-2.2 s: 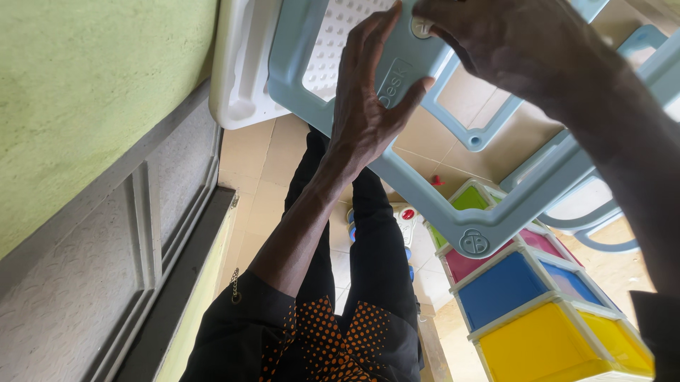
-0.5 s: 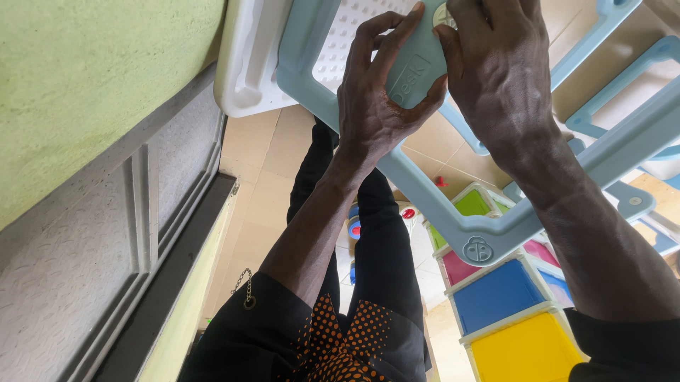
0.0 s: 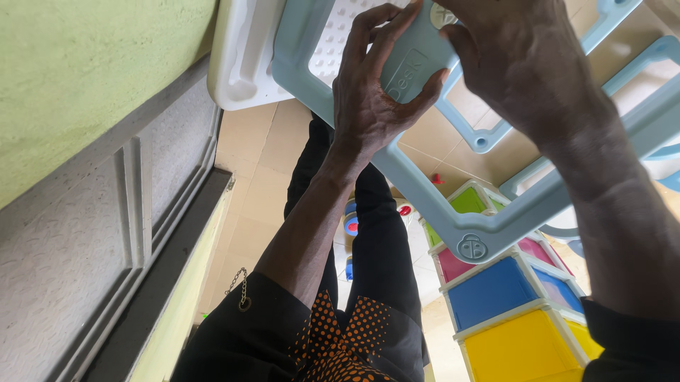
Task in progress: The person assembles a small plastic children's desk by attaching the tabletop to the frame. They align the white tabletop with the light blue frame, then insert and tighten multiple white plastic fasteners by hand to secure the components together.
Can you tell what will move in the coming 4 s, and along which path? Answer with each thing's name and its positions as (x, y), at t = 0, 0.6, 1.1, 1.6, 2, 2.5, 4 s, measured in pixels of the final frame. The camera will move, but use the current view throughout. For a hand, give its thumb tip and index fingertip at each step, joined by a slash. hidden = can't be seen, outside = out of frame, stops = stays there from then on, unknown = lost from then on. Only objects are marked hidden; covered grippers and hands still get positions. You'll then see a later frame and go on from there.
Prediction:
white plastic screw fastener: (443, 14) (438, 23) (450, 0) stops
left hand: (440, 78)/(413, 13) (443, 81)/(420, 20) (447, 71)/outside (451, 72)/outside (451, 74)/outside (448, 73)/outside (449, 75)/outside
right hand: (449, 35)/(438, 8) (431, 54)/(448, 17) (437, 29)/outside (440, 21)/outside (444, 22)/(437, 4) (445, 23)/(456, 3) (443, 31)/outside

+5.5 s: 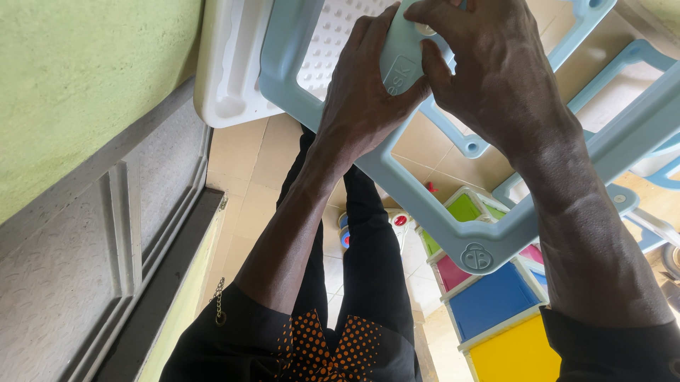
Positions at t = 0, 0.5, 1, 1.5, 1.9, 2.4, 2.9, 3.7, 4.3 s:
right hand: (415, 51)/(416, 29) (427, 45)/(420, 13) (419, 44)/(424, 2) (425, 52)/(428, 6) (422, 45)/(427, 7) (420, 48)/outside (427, 51)/(417, 27) (424, 51)/(420, 11) (420, 46)/(422, 15)

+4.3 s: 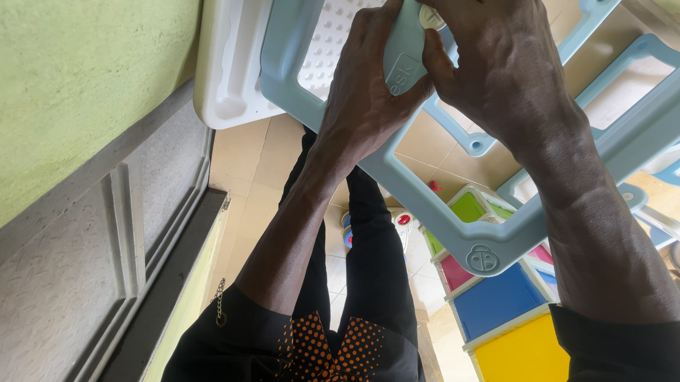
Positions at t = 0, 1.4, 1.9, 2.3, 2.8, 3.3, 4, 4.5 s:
white plastic screw fastener: (431, 16) (428, 14) (444, 41) (501, 114) outside hidden hidden hidden
left hand: (444, 86)/(404, 3) (415, 64)/(409, 15) (421, 55)/(436, 15) (468, 123)/(495, 80) outside/(609, 313) unknown
right hand: (423, 45)/(424, 12) (427, 48)/(435, 2) (438, 53)/(453, 18) (510, 144)/(534, 103) outside unknown

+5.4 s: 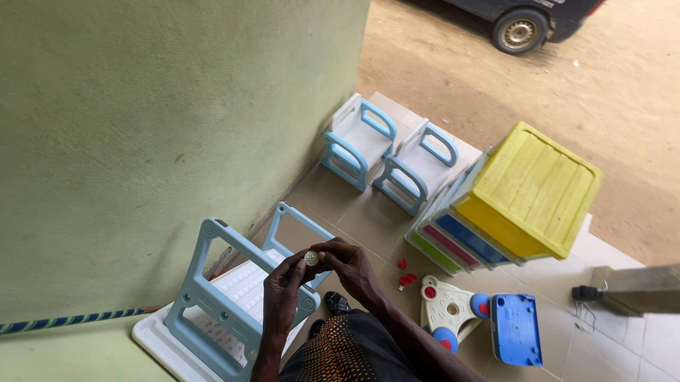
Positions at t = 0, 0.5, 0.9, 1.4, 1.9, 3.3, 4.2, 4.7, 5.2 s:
white plastic screw fastener: (310, 258) (355, 291) (401, 308) (462, 331) (499, 345) (423, 301) hidden hidden hidden
left hand: (302, 262)/(310, 251) (344, 292)/(353, 283) (392, 308)/(400, 298) (455, 330)/(458, 322) (492, 341)/(494, 337) (418, 298)/(418, 297) unknown
right hand: (321, 254)/(312, 249) (366, 291)/(358, 282) (414, 315)/(408, 303) (481, 339)/(471, 325) (511, 352)/(506, 339) (428, 302)/(427, 299) unknown

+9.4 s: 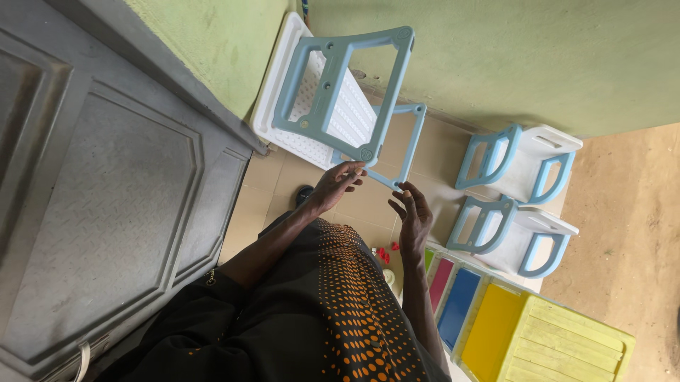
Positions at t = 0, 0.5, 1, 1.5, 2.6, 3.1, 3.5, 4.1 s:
left hand: (357, 172)/(363, 166) (313, 144)/(320, 141) (293, 128)/(300, 124) (304, 125)/(304, 121) (306, 133)/(298, 131) (306, 134)/(298, 138) (308, 135)/(307, 134) (307, 135)/(306, 135)
right hand: (408, 194)/(403, 184) (364, 153)/(361, 148) (345, 123)/(341, 120) (340, 106)/(335, 104) (308, 121)/(305, 114) (302, 124)/(303, 118) stops

